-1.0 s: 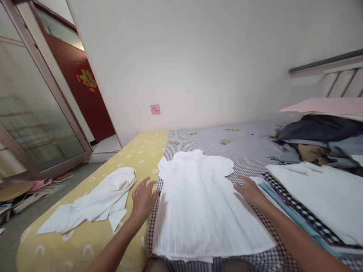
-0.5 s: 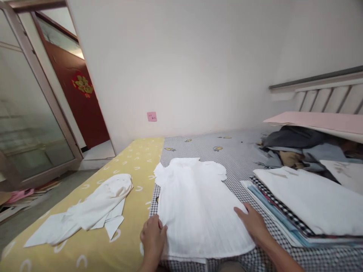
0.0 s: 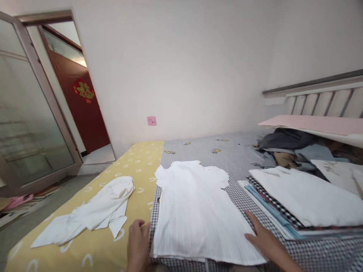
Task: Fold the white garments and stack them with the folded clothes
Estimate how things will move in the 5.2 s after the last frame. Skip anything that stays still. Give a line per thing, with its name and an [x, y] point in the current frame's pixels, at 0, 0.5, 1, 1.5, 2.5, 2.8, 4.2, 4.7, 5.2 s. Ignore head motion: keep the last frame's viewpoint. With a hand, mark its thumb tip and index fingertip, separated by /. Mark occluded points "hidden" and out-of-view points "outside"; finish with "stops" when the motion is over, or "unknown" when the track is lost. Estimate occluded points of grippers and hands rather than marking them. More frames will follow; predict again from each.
white short-sleeved blouse: [196, 210] [194, 210] [195, 200] [195, 200] [195, 200] [195, 200] [191, 195] [197, 191] [196, 205]
right hand: [247, 231]/[244, 214] [228, 215]/[222, 205] [214, 203]/[212, 195] [217, 200]/[214, 195] [212, 176]/[209, 169] [220, 210]/[215, 204] [162, 189]/[161, 186] [169, 178]/[169, 180] [194, 188]/[197, 186]

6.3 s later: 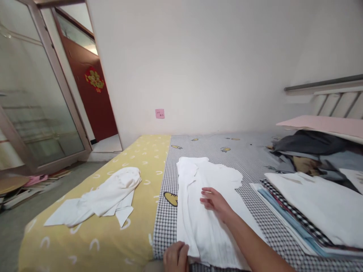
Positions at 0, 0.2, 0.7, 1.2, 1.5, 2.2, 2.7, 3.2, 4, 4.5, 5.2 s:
white short-sleeved blouse: [211, 208] [210, 201] [212, 201] [212, 195] [212, 195] [204, 192] [207, 199] [205, 202] [199, 195] [204, 205] [204, 205]
right hand: [204, 193]/[202, 192] [194, 181]/[195, 184] [198, 184]/[200, 175] [193, 209]/[188, 199] [211, 191]/[208, 188] [216, 172]/[214, 170] [226, 190]/[223, 183] [237, 238]/[231, 232] [212, 180]/[208, 178] [211, 188]/[210, 179] outside/[244, 264]

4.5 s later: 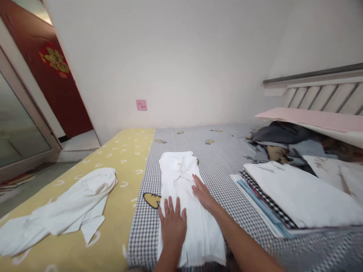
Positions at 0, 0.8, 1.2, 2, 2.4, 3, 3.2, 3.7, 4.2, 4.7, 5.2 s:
white short-sleeved blouse: [184, 202] [184, 202] [184, 202] [187, 203] [189, 206] outside outside [187, 257] [182, 236] [182, 225] [182, 234]
left hand: [181, 208]/[178, 197] outside [145, 230]/[156, 212] [160, 245]/[170, 232] [163, 235]/[170, 225] outside [151, 250]/[149, 248] [157, 258]/[159, 244] [144, 201]/[144, 197] [158, 196]/[159, 192] [150, 207]/[157, 204]
right hand: [193, 184]/[192, 174] [234, 264]/[222, 257] [217, 208]/[206, 198] [221, 238]/[207, 224] [219, 241]/[212, 237] outside [218, 257]/[209, 256] [221, 260]/[218, 256] [213, 196]/[209, 191] [197, 193]/[198, 190] [207, 199]/[203, 201]

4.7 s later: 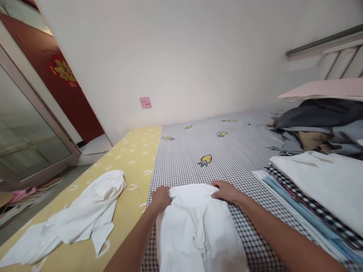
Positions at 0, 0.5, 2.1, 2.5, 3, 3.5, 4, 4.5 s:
white short-sleeved blouse: [197, 233] [199, 245] [202, 256] [200, 264] outside outside outside [200, 249]
left hand: [169, 199]/[170, 194] [160, 213]/[168, 210] [220, 270]/outside outside outside [156, 242]/[162, 216] [172, 249]/[165, 244] [164, 203]/[161, 196]
right hand: [213, 195]/[213, 192] [226, 203]/[221, 205] [215, 195]/[219, 203] [215, 198]/[215, 196] outside/[208, 246] [234, 255]/[229, 261] [230, 237]/[234, 232] [223, 185]/[218, 185]

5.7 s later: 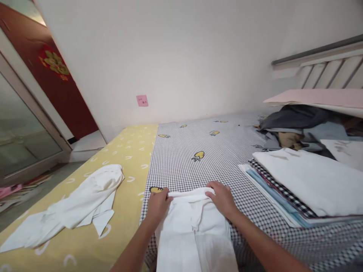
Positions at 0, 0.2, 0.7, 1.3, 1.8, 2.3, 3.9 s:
white short-sleeved blouse: [194, 236] [193, 236] [194, 250] [194, 250] [198, 260] [196, 261] outside
left hand: [169, 197]/[169, 195] [165, 195]/[164, 184] [185, 217]/[186, 199] [182, 227]/[197, 213] [167, 254]/[156, 239] [157, 268]/[149, 255] outside
right hand: [207, 193]/[206, 190] [211, 184]/[209, 178] [197, 201]/[195, 189] [203, 197]/[200, 184] [234, 260]/[225, 235] [242, 267]/[240, 261] unknown

